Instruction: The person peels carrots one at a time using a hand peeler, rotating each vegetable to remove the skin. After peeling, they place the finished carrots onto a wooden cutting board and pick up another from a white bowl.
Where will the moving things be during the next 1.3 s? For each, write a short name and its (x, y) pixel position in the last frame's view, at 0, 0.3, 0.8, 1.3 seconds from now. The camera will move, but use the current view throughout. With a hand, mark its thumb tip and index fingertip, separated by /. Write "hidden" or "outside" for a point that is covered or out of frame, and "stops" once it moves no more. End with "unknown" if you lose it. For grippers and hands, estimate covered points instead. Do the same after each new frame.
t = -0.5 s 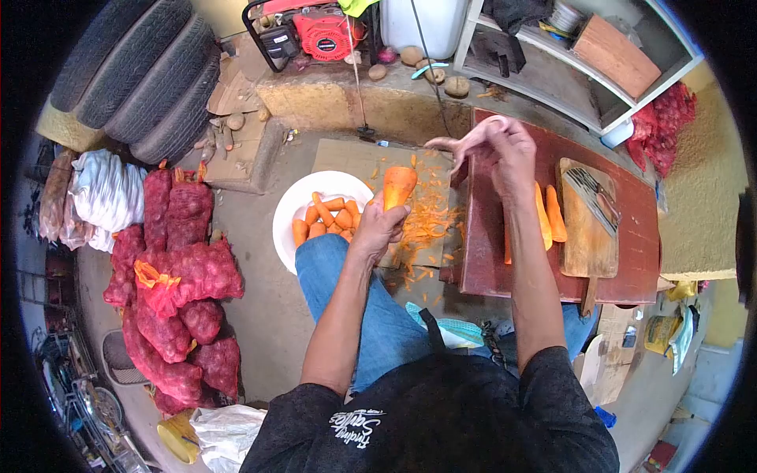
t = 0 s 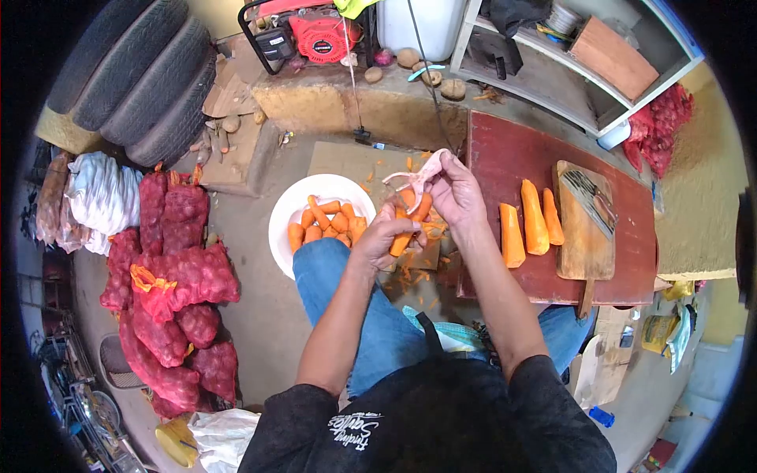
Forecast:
partly peeled carrot: (410, 223) (383, 208) (387, 212) (386, 216)
pink hand peeler: (420, 177) (431, 173) (409, 190) (445, 157)
left hand: (416, 223)/(413, 188) (366, 186)/(385, 179) (370, 190)/(387, 188) (368, 192)/(387, 188)
right hand: (448, 152)/(443, 159) (458, 145)/(452, 150) (428, 153)/(429, 157) (462, 132)/(457, 141)

